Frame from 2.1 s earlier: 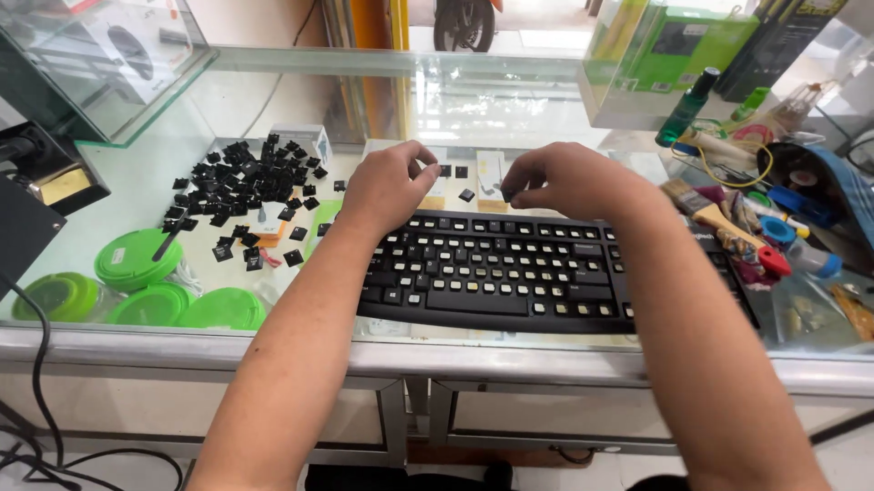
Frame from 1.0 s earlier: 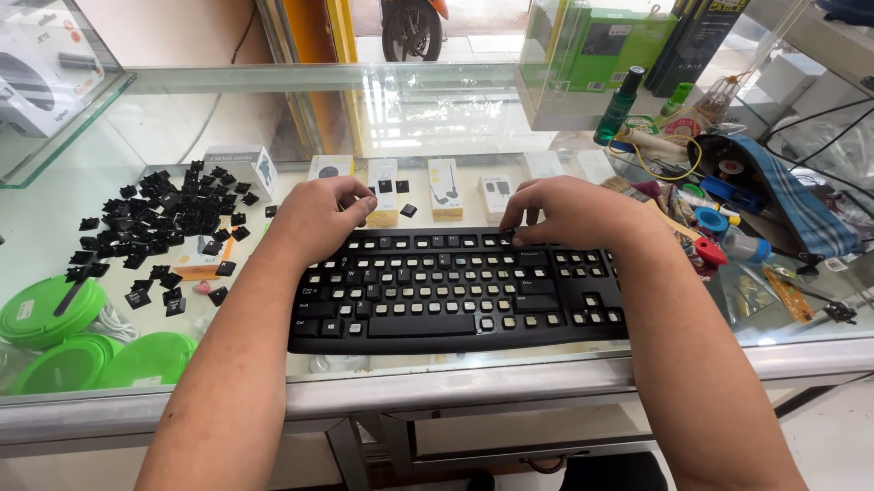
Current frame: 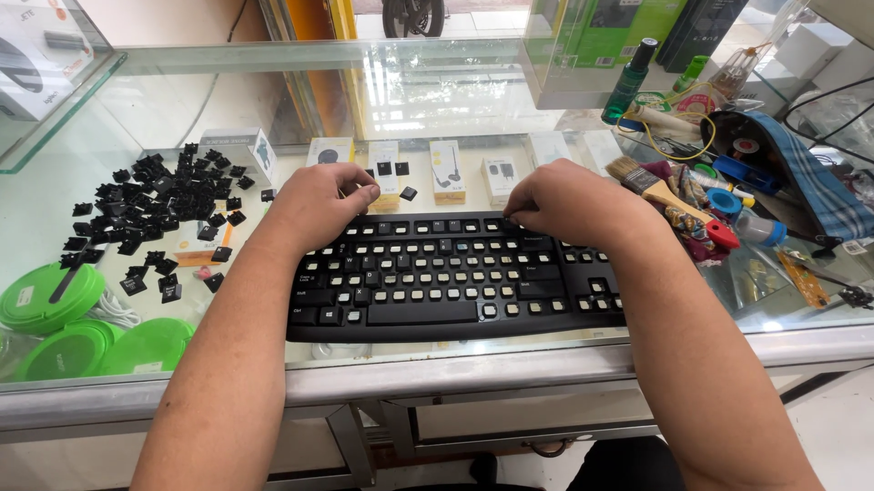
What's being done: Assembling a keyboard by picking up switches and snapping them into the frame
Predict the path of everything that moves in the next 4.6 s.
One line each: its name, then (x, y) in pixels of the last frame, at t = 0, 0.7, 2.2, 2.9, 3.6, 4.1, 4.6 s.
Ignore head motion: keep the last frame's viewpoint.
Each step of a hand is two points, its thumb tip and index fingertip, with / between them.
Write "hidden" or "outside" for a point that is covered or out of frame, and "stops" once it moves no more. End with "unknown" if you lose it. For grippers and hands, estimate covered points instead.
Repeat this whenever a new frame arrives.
left hand: (368, 194)/(369, 191) (381, 202)/(378, 201) (106, 197)/(117, 198) (334, 181)/(346, 183) (352, 175)/(350, 190) (222, 188)/(244, 189) (212, 224)/(208, 228)
right hand: (522, 219)/(511, 222) (516, 227)/(520, 225) (493, 206)/(484, 193) (504, 210)/(489, 187) (506, 206)/(493, 188) (510, 206)/(495, 189) (503, 209)/(490, 188)

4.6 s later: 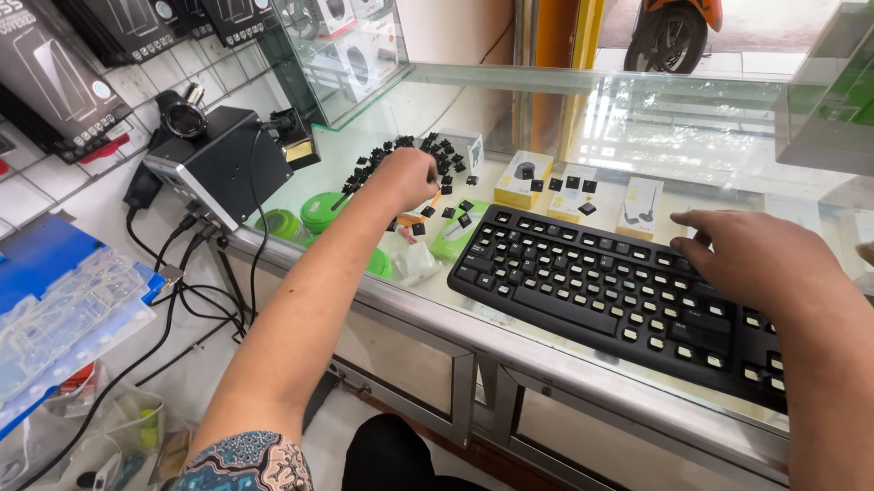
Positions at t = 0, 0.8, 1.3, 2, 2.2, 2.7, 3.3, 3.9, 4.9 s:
black keycap: (434, 177) (523, 188) stops
black keycap: hidden hidden (459, 169) (487, 219) (504, 247) (494, 252) (510, 260) hidden hidden
left hand: (431, 188)/(428, 189) (498, 158)/(494, 153) (461, 176)/(460, 175) (482, 227)/(499, 215) (501, 252)/(510, 242) (493, 255)/(495, 251) (510, 264)/(506, 259) (509, 266)/(509, 266) (344, 173)/(349, 170)
right hand: (682, 242)/(677, 221) (695, 241)/(686, 223) (688, 243)/(682, 225) (678, 240)/(674, 224) (675, 243)/(670, 228) (670, 245)/(665, 229) (664, 250)/(664, 232) (659, 256)/(662, 237) (659, 249)/(654, 232)

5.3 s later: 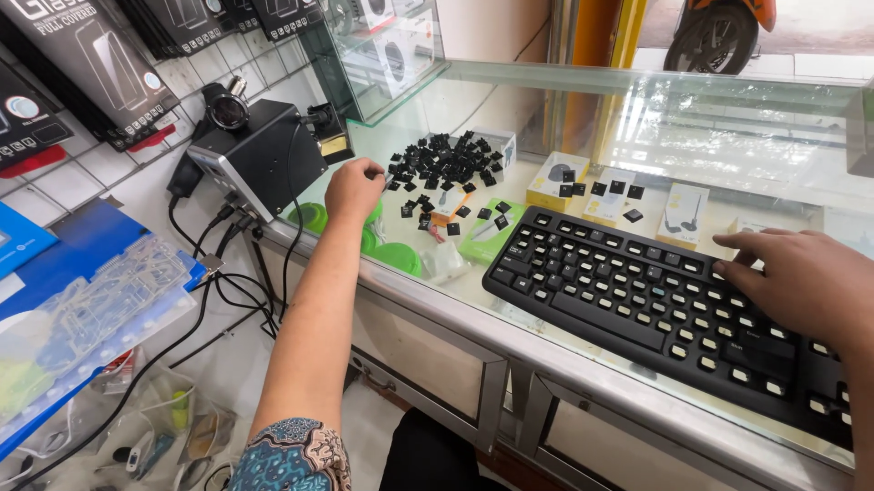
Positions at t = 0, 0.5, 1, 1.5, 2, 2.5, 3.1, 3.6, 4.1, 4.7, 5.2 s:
black keycap: (373, 173) (374, 170) (388, 165) (534, 207) (536, 225) (584, 224) (852, 254) outside outside outside outside
left hand: (377, 179)/(384, 177) (374, 175)/(386, 173) (393, 167)/(396, 163) (528, 218)/(548, 192) (536, 239)/(541, 218) (586, 233)/(594, 212) (860, 267)/(867, 245) (816, 296)/(821, 279) (804, 299)/(792, 294) (793, 298)/(778, 297) (788, 298)/(774, 300)
right hand: (723, 263)/(717, 242) (722, 264)/(720, 244) (722, 263)/(720, 244) (729, 264)/(724, 243) (732, 266)/(728, 244) (769, 244)/(753, 236) (864, 256)/(863, 244) outside outside outside outside

